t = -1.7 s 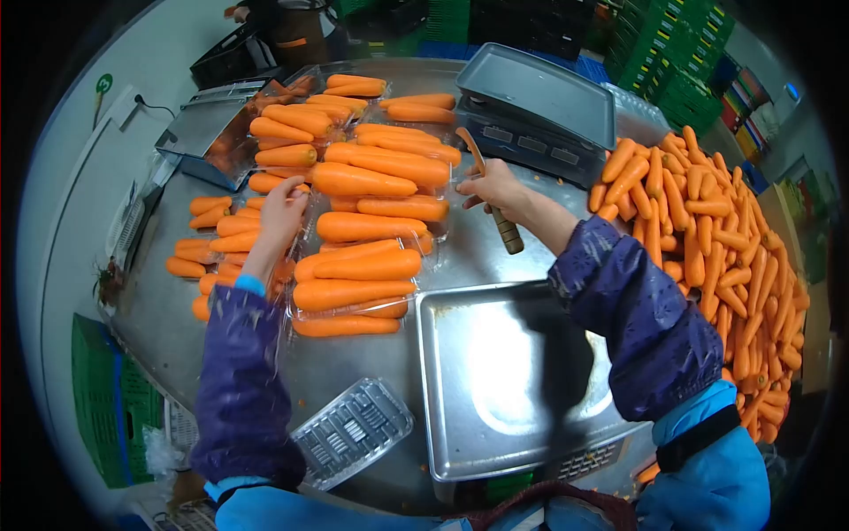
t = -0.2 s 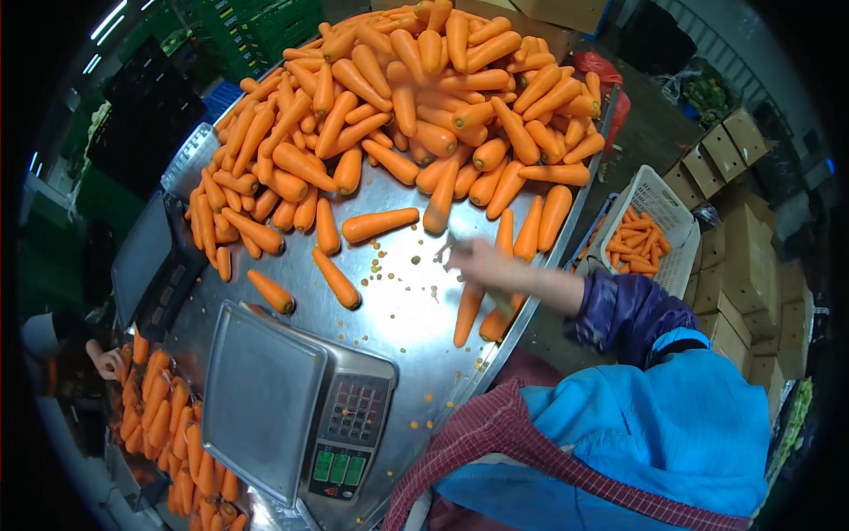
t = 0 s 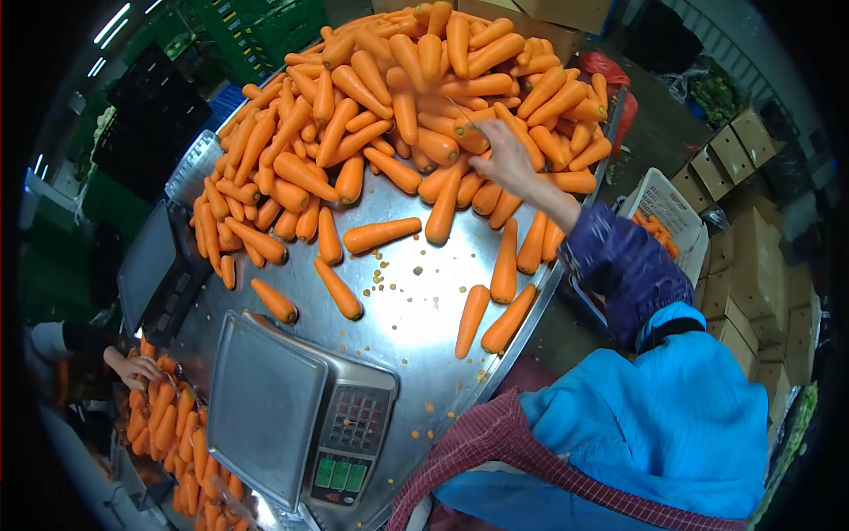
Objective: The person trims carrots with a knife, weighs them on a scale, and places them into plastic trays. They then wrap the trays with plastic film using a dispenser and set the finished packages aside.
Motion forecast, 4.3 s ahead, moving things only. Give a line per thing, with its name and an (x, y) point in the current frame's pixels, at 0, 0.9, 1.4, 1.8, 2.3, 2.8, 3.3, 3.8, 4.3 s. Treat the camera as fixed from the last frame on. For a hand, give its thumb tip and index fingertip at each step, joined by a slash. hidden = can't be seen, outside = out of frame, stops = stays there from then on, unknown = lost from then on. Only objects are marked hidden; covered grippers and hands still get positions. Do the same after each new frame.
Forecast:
curved knife: hidden (506, 234) (532, 225) (514, 210) (520, 139) (580, 128) (609, 135) (470, 242) (381, 335)
carrot: (480, 130) (446, 234) (447, 257) (426, 300) (415, 303) (431, 311) (432, 323) (487, 355) (434, 398)
carrot: (514, 138) (514, 138) (514, 138) (514, 138) (502, 139) (467, 289) (461, 292) (480, 322) (411, 377)
carrot: hidden hidden hidden (556, 137) (556, 137) (556, 137) (548, 137) (448, 277) (369, 347)

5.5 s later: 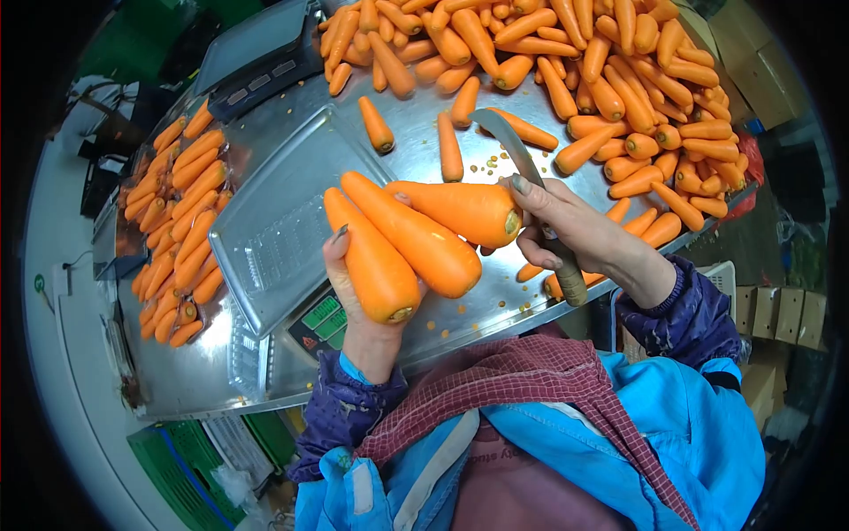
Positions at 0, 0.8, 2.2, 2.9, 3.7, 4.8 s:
curved knife: (537, 199) (461, 201) (342, 184) (224, 175) (380, 220) (535, 171)
carrot: (371, 259) (281, 214) (275, 258) (184, 232) hidden hidden
carrot: (414, 236) (266, 196) (256, 224) (172, 214) hidden hidden
carrot: (458, 210) (375, 193) (289, 228) (185, 207) hidden hidden
clear plastic tray: (285, 239) (285, 239) (284, 237) (189, 214) hidden hidden
clear plastic tray: hidden hidden hidden hidden (256, 345) (244, 251)
left hand: (335, 232)/(389, 192) (269, 245)/(249, 202) (235, 284)/(232, 271) (164, 259)/(165, 252) (262, 370)/(260, 373) (247, 290)/(236, 289)
right hand: (511, 179)/(502, 226) (419, 223)/(416, 184) (327, 211)/(331, 192) (209, 189)/(214, 181) (357, 244)/(354, 230) (533, 134)/(531, 132)

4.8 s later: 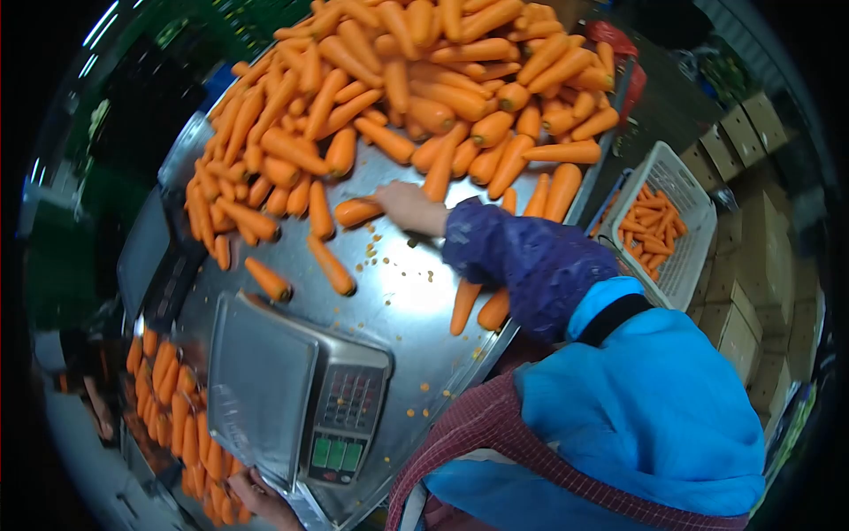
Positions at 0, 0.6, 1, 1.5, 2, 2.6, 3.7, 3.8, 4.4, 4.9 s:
curved knife: (409, 231) (669, 185) (611, 211) (492, 262) (410, 340) (462, 259) (460, 226) (444, 259) (476, 284) (469, 249)
carrot: (363, 210) (688, 160) hidden hidden hidden hidden hidden hidden hidden hidden
carrot: (562, 153) (562, 153) (562, 152) (432, 292) (377, 344) (386, 338) (373, 316) (386, 310) (407, 338) (420, 359)
carrot: (442, 166) (442, 166) (442, 166) (442, 166) (442, 166) (442, 166) (423, 200) (423, 253) (400, 300) (420, 322)
clear plastic tray: (241, 431) (255, 390) (260, 397) stops
left hand: (252, 470)/(245, 472) (324, 354)/(322, 351) (364, 346)/(362, 345) (423, 292)/(403, 258) (398, 349)/(369, 320) (325, 335)/(344, 310) (369, 295)/(377, 274) (377, 297)/(395, 262) (436, 350)/(397, 291) (443, 360)/(418, 302)
right hand: (384, 202)/(384, 200) (646, 161)/(638, 165) (588, 165)/(588, 140) (485, 304)/(465, 278) (436, 319)/(403, 310) (450, 287)/(441, 282) (440, 240)/(422, 221) (454, 277)/(419, 252) (458, 296)/(432, 269) (500, 252)/(477, 236)

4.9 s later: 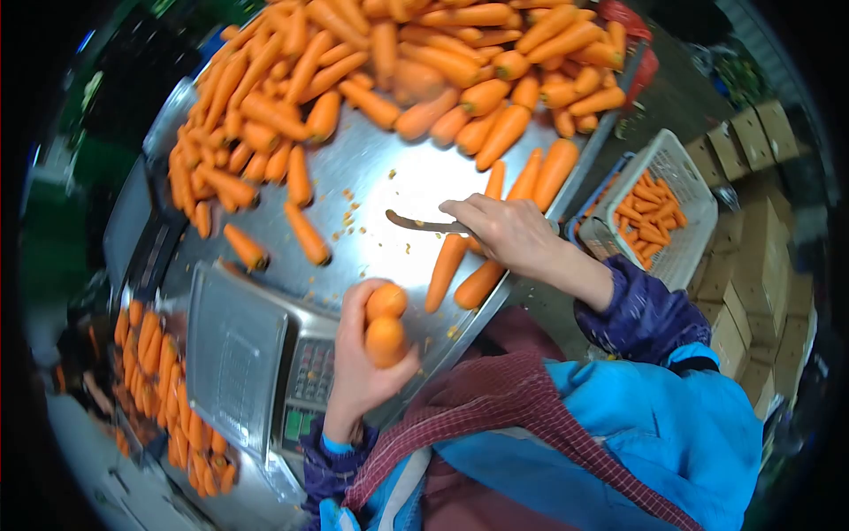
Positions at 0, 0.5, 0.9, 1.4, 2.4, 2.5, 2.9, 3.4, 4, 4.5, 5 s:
curved knife: (444, 226) (514, 140) (506, 132) (405, 235) (408, 199) (407, 199) (366, 250) (318, 302) (248, 331) (210, 346) (239, 317)
carrot: (385, 341) (387, 319) (387, 326) (412, 348) (341, 352) (310, 362) (274, 378) (257, 421) (235, 398) (239, 414) (239, 414)
carrot: (386, 303) (393, 286) (398, 290) (421, 306) (348, 307) (318, 318) (291, 331) (249, 392) (217, 382) stops
carrot: (504, 135) (501, 136) (478, 160) (383, 275) (345, 274) (357, 292) (331, 296) (290, 319) (244, 339) (233, 376) (231, 374)
left hand: (407, 345)/(382, 282) (431, 329)/(394, 258) (430, 344)/(406, 259) (430, 371)/(414, 294) (369, 359)/(348, 288) (278, 353)/(301, 283) (234, 362)/(263, 314) (244, 428)/(233, 384) (242, 427)/(217, 405) (224, 450)/(211, 437) (230, 441)/(222, 429)
right hand: (479, 231)/(454, 212) (513, 140)/(504, 132) (491, 165)/(488, 144) (418, 241)/(387, 225) (404, 219)/(390, 213) (395, 232)/(388, 233) (343, 275)/(344, 282) (295, 330)/(303, 309) (246, 362)/(245, 329) (228, 368)/(209, 353) (240, 338)/(234, 319)

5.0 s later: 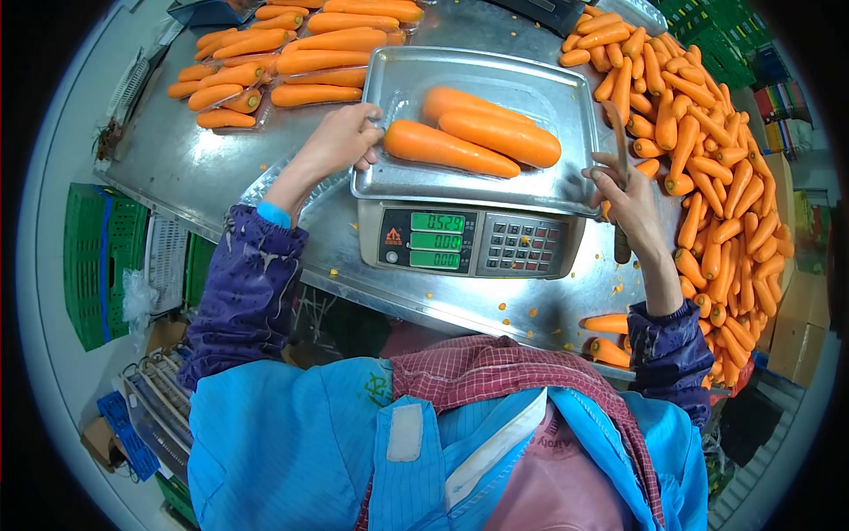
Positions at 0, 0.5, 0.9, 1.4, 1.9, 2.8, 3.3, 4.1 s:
curved knife: (620, 179) (557, 108) (431, 11) (471, 10) (612, 220) (618, 296) (608, 308) hidden
carrot: (448, 149) (418, 93) (325, 20) outside hidden hidden hidden hidden
carrot: (475, 109) (448, 54) outside outside hidden hidden hidden hidden
carrot: (501, 135) (475, 85) (364, 2) outside hidden hidden hidden hidden
clear plastic tray: (475, 135) (442, 87) (340, 9) outside hidden hidden hidden hidden
left hand: (374, 129)/(375, 110) (349, 83)/(354, 74) (279, 26)/(287, 20) (271, 92)/(268, 98) (292, 224)/(291, 221) (289, 216)/(290, 213) stops
right hand: (596, 176)/(595, 158) (527, 115)/(528, 106) (405, 16)/(411, 16) (443, 10)/(449, 11) (591, 220)/(584, 204) (604, 299)/(597, 285) (596, 310)/(590, 295) (647, 367)/(663, 352)

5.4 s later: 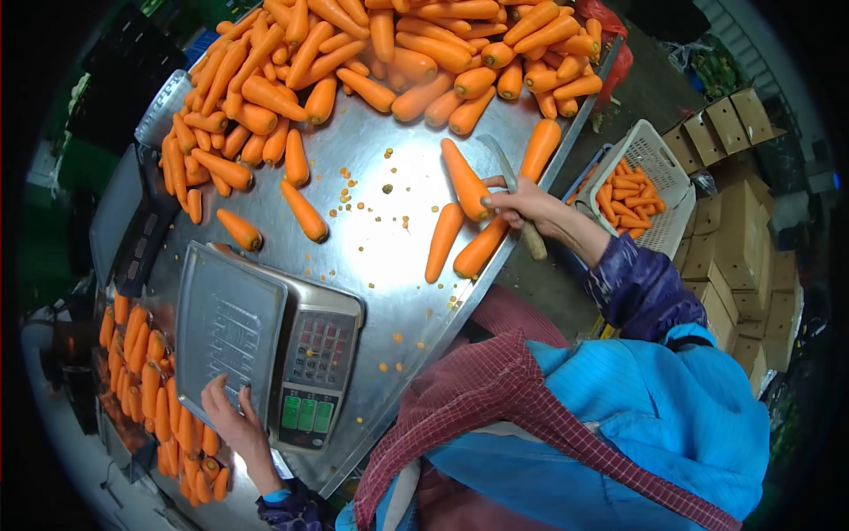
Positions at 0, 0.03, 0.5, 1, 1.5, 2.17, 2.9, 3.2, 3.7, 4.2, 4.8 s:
curved knife: (512, 192) (514, 195) (483, 208) (425, 217) (473, 177) (373, 171) (495, 104) (497, 105) (501, 105) (438, 177) (391, 208)
carrot: (467, 179) (465, 181) (373, 234) (383, 239) (356, 255) (359, 271) (377, 275) (379, 260) (380, 229) (358, 244) (256, 351)
carrot: (435, 50) (435, 50) (435, 50) (435, 50) (435, 50) (435, 50) (435, 50) (433, 48) (429, 85) (358, 198) (252, 306)
left hand: (234, 388)/(227, 378) (239, 380)/(230, 367) (389, 243)/(370, 212) (397, 261)/(373, 217) (331, 246)/(338, 219) (376, 286)/(354, 253) (361, 244)/(370, 242) (366, 230)/(374, 230) (377, 202)/(377, 181) (394, 237)/(349, 174) (199, 338)/(218, 293)
right hand: (485, 206)/(485, 186) (487, 210)/(481, 187) (460, 258)/(442, 222) (452, 199)/(426, 182) (457, 187)/(445, 179) (356, 232)/(359, 228) (482, 118)/(490, 116) (453, 67)/(471, 49) (482, 93)/(474, 107) (416, 222)/(398, 197) (367, 244)/(363, 238)

